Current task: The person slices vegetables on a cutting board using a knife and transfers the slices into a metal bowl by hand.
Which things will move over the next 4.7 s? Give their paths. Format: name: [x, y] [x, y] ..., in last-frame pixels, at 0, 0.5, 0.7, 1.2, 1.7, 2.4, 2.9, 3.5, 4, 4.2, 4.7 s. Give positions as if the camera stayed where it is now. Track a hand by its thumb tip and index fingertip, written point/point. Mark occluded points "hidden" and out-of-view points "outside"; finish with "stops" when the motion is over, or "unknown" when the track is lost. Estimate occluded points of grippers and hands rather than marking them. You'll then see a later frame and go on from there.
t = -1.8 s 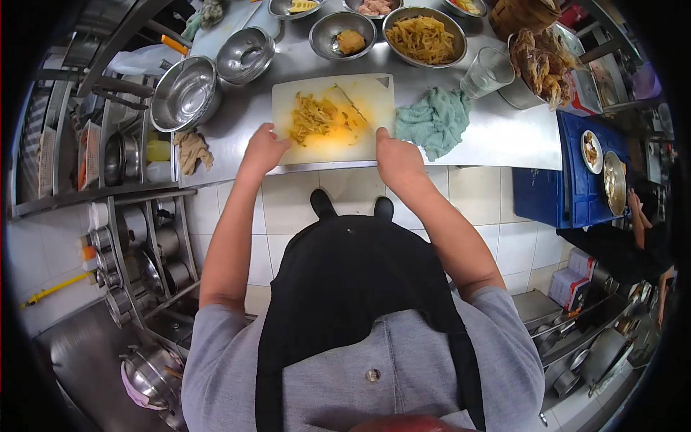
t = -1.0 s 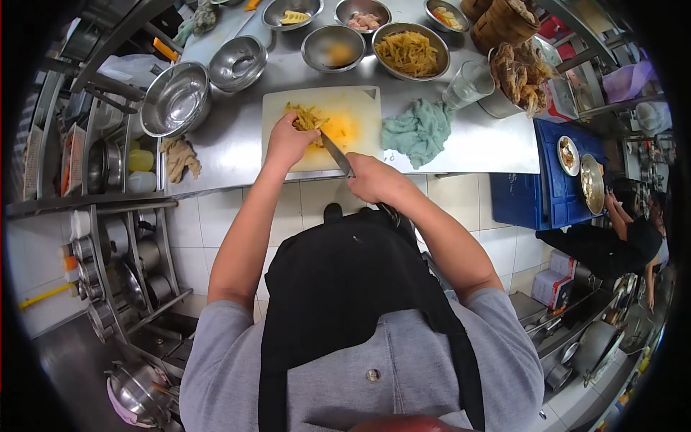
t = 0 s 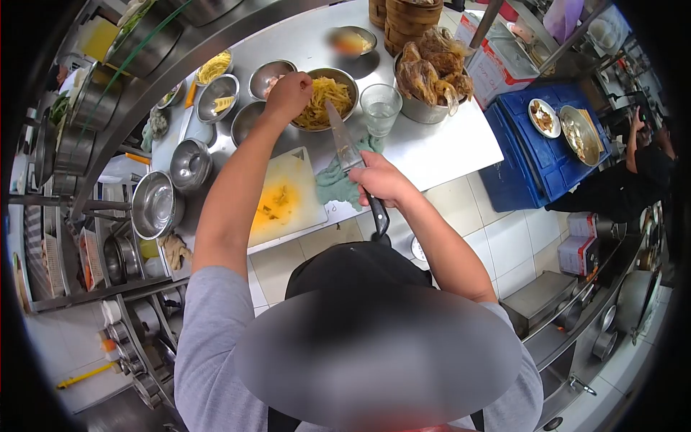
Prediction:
kitchen knife with black handle: [351, 159] [334, 193] [318, 185] [308, 204] [305, 215] [304, 214] [295, 236] [348, 172] [333, 195] [328, 191] [321, 186]
small bunch of yellow vegetable scraps: [278, 204] [278, 204] [278, 204] [276, 203] [277, 200] [277, 207] [265, 209] [319, 96] hidden hidden hidden
left hand: [310, 91]/[310, 83] [234, 200]/[230, 190] [246, 195]/[245, 182] [258, 208]/[257, 193] [279, 228]/[284, 205] [266, 216]/[261, 198] [267, 215]/[258, 201] [314, 97]/[317, 84] [308, 75]/[311, 68] [274, 98]/[270, 90] [265, 203]/[262, 197]
right hand: [350, 174]/[350, 169] [359, 215]/[357, 203] [343, 214]/[341, 204] [334, 232]/[331, 224] [327, 231]/[322, 218] [332, 240]/[329, 233] [308, 251]/[308, 242] [350, 190]/[349, 187] [342, 213]/[344, 206] [336, 208]/[334, 199] [331, 201]/[326, 194]

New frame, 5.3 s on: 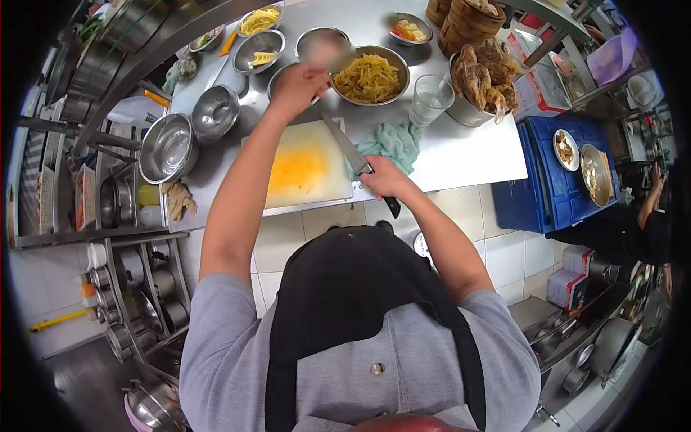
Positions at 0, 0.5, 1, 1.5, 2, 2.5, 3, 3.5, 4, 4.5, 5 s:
kitchen knife with black handle: [355, 160] [355, 159] [355, 159] [358, 159] [354, 157] [356, 159] [356, 158] [325, 171] [320, 173] [316, 176] [300, 170]
yellow-green pickled vegetable chunk: [303, 91] [303, 91] [304, 86] [306, 81] [267, 145] [275, 171] [259, 154] [285, 177] stops
left hand: [326, 77]/[326, 80] [305, 192]/[302, 190] [328, 73]/[325, 70] [314, 92]/[299, 84] [276, 153]/[263, 135] [286, 176]/[277, 157] [267, 160]/[256, 151] [288, 185]/[284, 170] [294, 180]/[287, 167] stops
right hand: [363, 177]/[359, 174] [363, 176]/[360, 172] [364, 177]/[361, 172] [365, 177]/[360, 172] [362, 176]/[359, 171] [363, 177]/[358, 171] [363, 178]/[359, 171] [348, 195]/[348, 186] [347, 195]/[345, 189] [347, 197]/[343, 191] [331, 188]/[325, 180]

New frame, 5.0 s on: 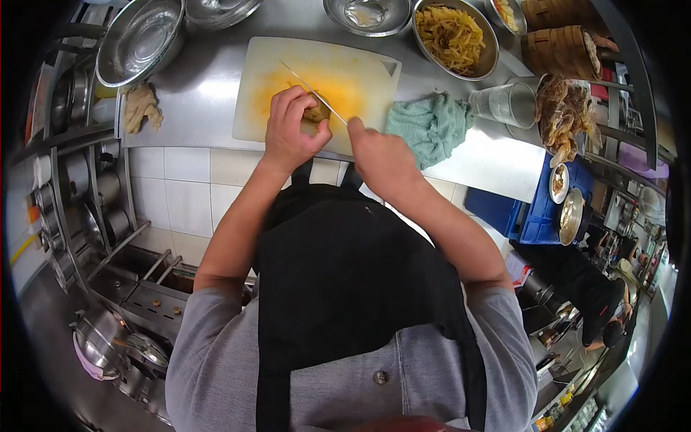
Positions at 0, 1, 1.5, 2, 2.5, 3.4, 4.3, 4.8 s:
kitchen knife with black handle: [331, 110] [369, 144] [360, 137] [332, 113] [351, 127] [333, 115] [376, 156] [372, 153]
right hand: [365, 148]/[362, 138] [403, 183]/[400, 172] [393, 174]/[391, 165] [375, 157]/[369, 144] [386, 161]/[381, 150] [378, 162]/[372, 147] [402, 192]/[403, 180] [397, 189]/[398, 175]

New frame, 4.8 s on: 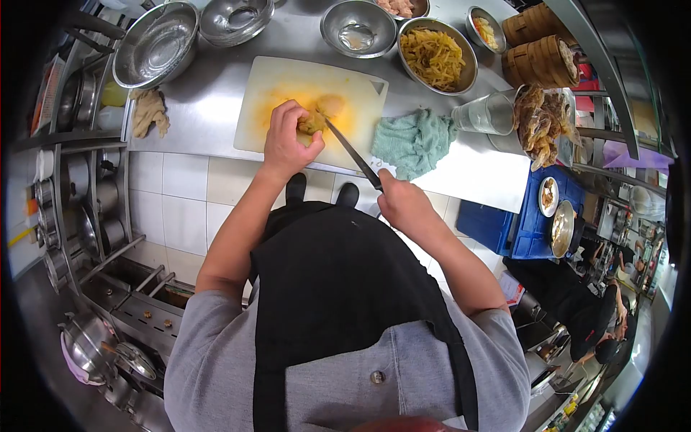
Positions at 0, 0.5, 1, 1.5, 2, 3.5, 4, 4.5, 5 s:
kitchen knife with black handle: [361, 163] [382, 155] [367, 158] [345, 146] [334, 138] [349, 148] stops
left hand: [316, 133]/[306, 111] [320, 122]/[318, 110] [296, 107]/[289, 94] [313, 135]/[307, 115] [314, 137]/[308, 116] [320, 109]/[315, 109] [316, 117]/[311, 117] [308, 135]/[301, 117] [311, 136]/[306, 117]
right hand: [384, 196]/[385, 183] [400, 196]/[403, 179] [389, 194]/[391, 182] [381, 180]/[378, 171] [371, 170]/[369, 160] [381, 176]/[379, 168] [377, 182]/[375, 173] stops

